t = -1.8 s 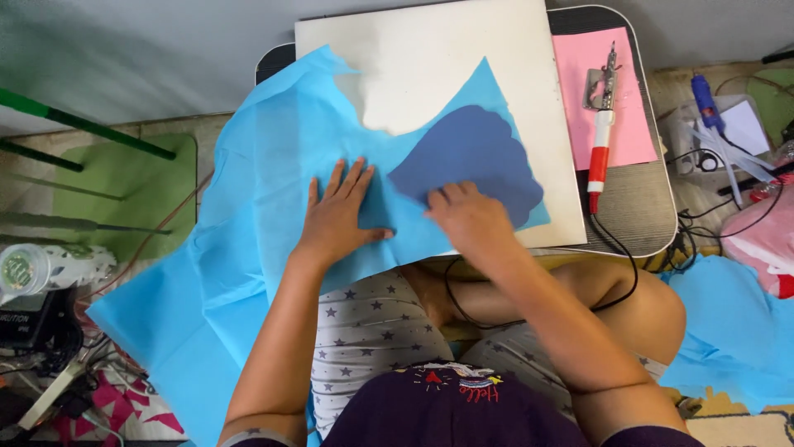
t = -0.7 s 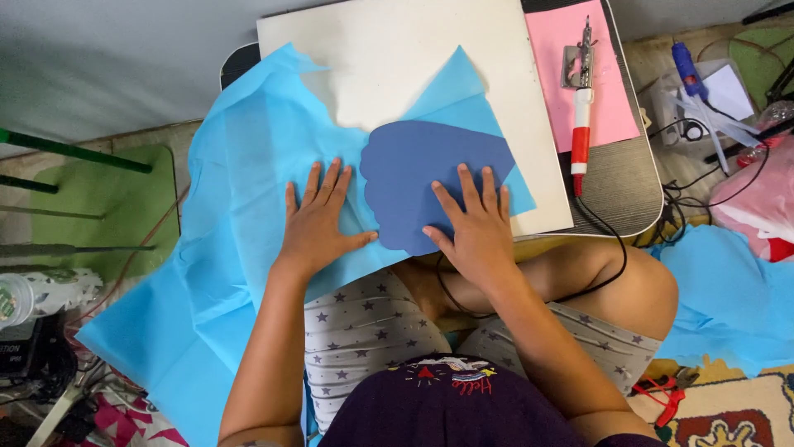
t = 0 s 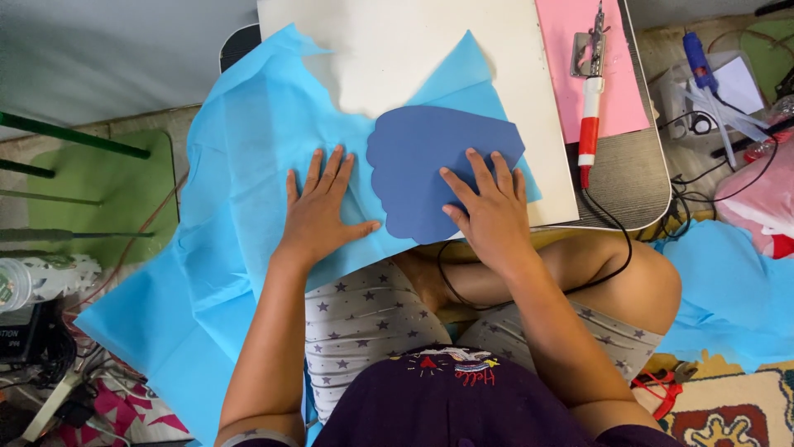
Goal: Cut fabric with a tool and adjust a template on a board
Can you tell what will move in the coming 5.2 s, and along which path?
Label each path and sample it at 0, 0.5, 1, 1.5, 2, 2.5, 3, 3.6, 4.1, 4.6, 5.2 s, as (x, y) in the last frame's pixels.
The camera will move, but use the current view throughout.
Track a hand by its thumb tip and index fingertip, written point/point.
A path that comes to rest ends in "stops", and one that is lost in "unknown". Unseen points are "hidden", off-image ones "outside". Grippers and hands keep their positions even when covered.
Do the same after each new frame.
dark blue scalloped petal template: (437, 165) (440, 165) (461, 158) (449, 179) (443, 171) (447, 150) (448, 152) stops
large light blue fabric sheet: (261, 186) (261, 186) (261, 186) (261, 186) (261, 186) (259, 181) (268, 177) stops
left hand: (380, 224)/(352, 156) (380, 225)/(352, 156) (379, 226)/(351, 157) (367, 227)/(350, 158) (371, 227)/(352, 157) (377, 227)/(352, 155) (427, 208)/(421, 168) (425, 200)/(424, 164) (425, 202)/(424, 165) stops
right hand: (446, 205)/(444, 171) (490, 153)/(511, 117) (517, 137)/(530, 115) (349, 224)/(359, 181) (404, 209)/(396, 171) (404, 183)/(400, 143) (516, 162)/(521, 148) (527, 201)/(526, 200) stops

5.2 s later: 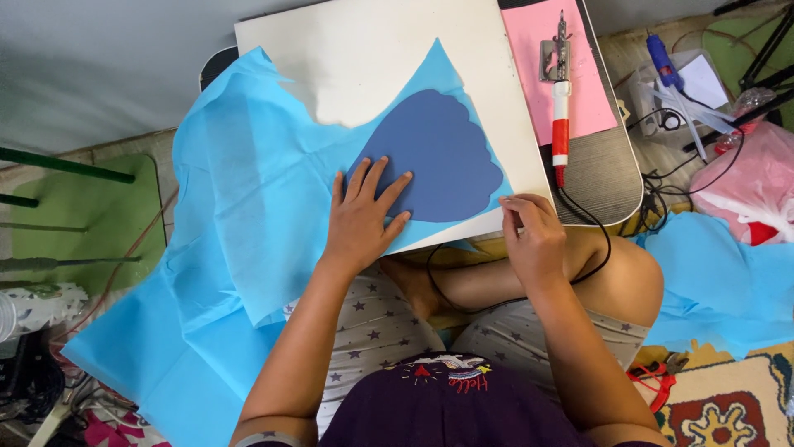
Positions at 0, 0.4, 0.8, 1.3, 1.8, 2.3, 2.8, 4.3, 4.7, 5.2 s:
large light blue fabric sheet: (254, 196) (252, 203) (252, 220) (250, 203) (248, 205) (254, 208) stops
left hand: (407, 211)/(409, 176) (384, 181)/(378, 176) (434, 62)/(416, 63) (443, 77)/(431, 61) (438, 63)/(431, 55) (432, 119)/(427, 73) (417, 245)/(356, 173) (417, 246)/(431, 230) (418, 248)/(431, 231) (385, 245)/(390, 224)
right hand: (504, 204)/(504, 204) (400, 177)/(400, 148) (395, 188)/(399, 152) (395, 185)/(399, 147) (396, 186)/(398, 146) (399, 188)/(402, 152) (406, 185)/(400, 148) (406, 194)/(402, 151) stops

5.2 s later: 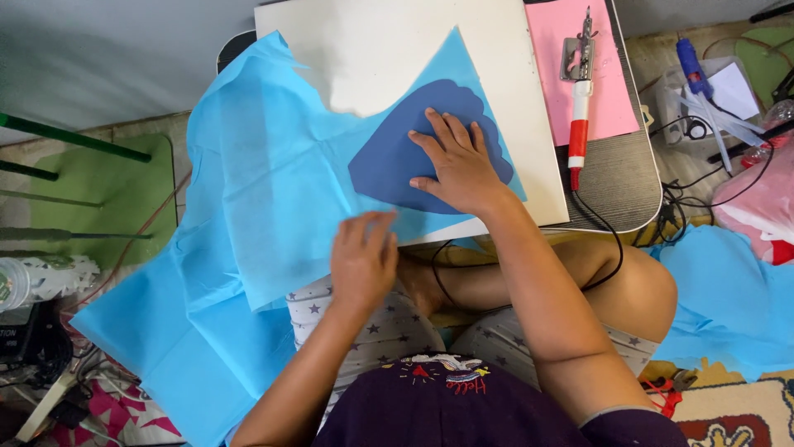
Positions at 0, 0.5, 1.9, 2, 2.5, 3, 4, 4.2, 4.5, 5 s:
black power cord: (614, 271) (614, 271) (614, 271) (614, 271) (614, 271) (614, 271) (591, 293) (591, 292) (592, 296) (587, 290)
left hand: (389, 234)/(395, 214) (352, 240)/(322, 180) (345, 245)/(312, 183) (345, 245)/(312, 183) (345, 241)/(329, 177) (417, 190)/(423, 163) stops
right hand: (414, 183)/(412, 139) (411, 189)/(413, 141) (437, 179)/(413, 138) (432, 188)/(413, 138) (430, 199)/(414, 142) (469, 275)/(469, 272) (465, 262)/(462, 255) (490, 233)/(501, 225) (452, 240)/(447, 232) (441, 284)/(447, 289)

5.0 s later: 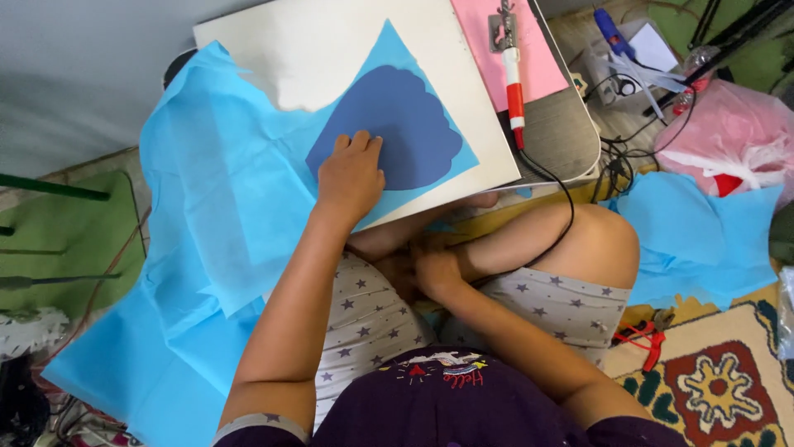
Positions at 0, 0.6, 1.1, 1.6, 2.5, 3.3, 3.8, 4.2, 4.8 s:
black power cord: (556, 242) (566, 225) (664, 179) (664, 228) (696, 199) (609, 193) stops
left hand: (376, 173)/(374, 146) (377, 174)/(374, 145) (380, 170)/(374, 137) (403, 185)/(374, 144) (405, 184)/(377, 135) (382, 177)/(376, 138) (375, 116)/(364, 82) (378, 115)/(365, 76) (383, 114)/(364, 71)
right hand: (420, 265)/(427, 269) (531, 241)/(524, 239) (692, 195)/(693, 173) (696, 191)/(693, 176) (767, 170)/(763, 164) (405, 188)/(388, 170) (442, 157)/(422, 141) (421, 174)/(407, 165) (422, 175)/(406, 165)

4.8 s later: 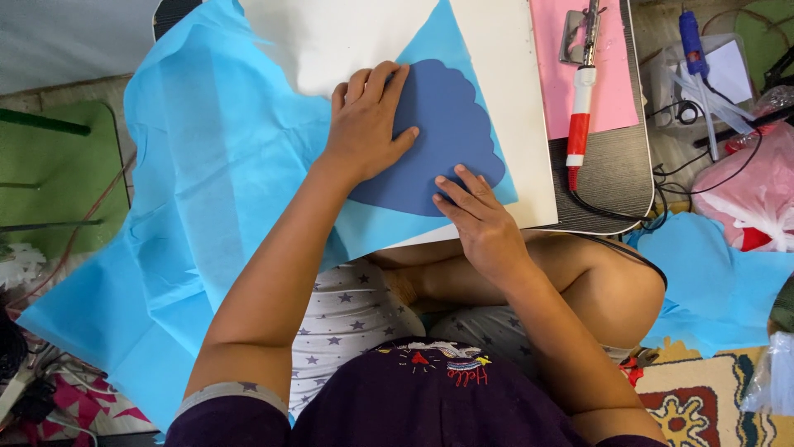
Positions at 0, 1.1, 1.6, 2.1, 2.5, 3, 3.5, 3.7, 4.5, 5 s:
large light blue fabric sheet: (226, 176) (227, 173) (217, 179) (233, 156) (234, 157) (233, 159) (234, 155) (234, 153) (232, 168) (232, 168)
left hand: (417, 127)/(404, 68) (434, 114)/(406, 55) (318, 128)/(274, 88) (326, 139)/(296, 87) (333, 142)/(296, 86) (318, 135)/(296, 87) (319, 134)/(297, 87) (318, 134)/(297, 87) (438, 176)/(455, 126) (448, 202)/(444, 97)
right hand: (448, 210)/(434, 198) (489, 198)/(469, 180) (422, 211)/(404, 193) (424, 210)/(408, 189) (424, 213)/(408, 192) (425, 213)/(409, 192) (425, 213)/(409, 192) (426, 213)/(410, 192) (493, 228)/(477, 219) (611, 125)/(585, 113)

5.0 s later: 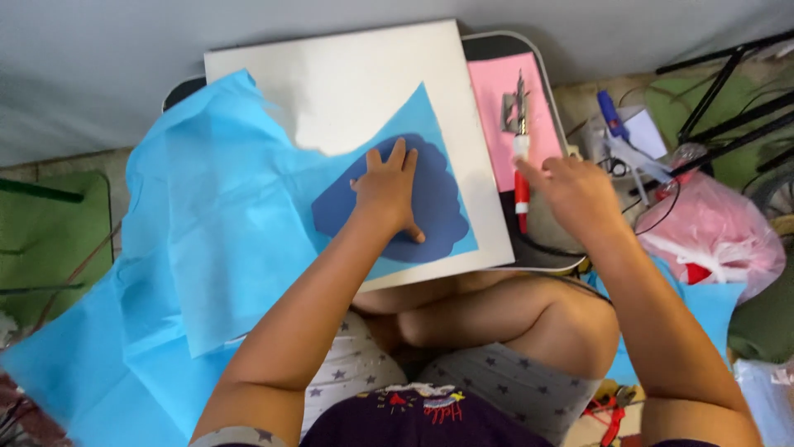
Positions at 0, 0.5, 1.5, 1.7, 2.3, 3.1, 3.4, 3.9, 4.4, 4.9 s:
red and white soldering iron: (521, 151) (520, 152) (535, 145) (534, 144) (530, 153) (532, 163) (534, 171) (525, 189) (518, 195) (520, 202)
black power cord: (595, 292) (595, 292) (616, 228) (614, 229) (614, 237) (610, 246) (610, 255) (591, 280) (572, 290) (572, 298)
left hand: (420, 241)/(412, 156) (418, 242)/(413, 150) (426, 230)/(425, 156) (429, 229)/(425, 155) (429, 228)/(426, 154) (432, 226)/(429, 153) (431, 226)/(430, 153) (433, 226)/(435, 158) stops
right hand: (547, 175)/(526, 166) (529, 172)/(510, 167) (552, 135)/(550, 136) (551, 135)/(549, 136) (538, 154)/(542, 147) (538, 168)/(539, 157) (541, 176)/(541, 165) (530, 194)/(534, 185) (520, 200)/(524, 192) (522, 209)/(528, 198)

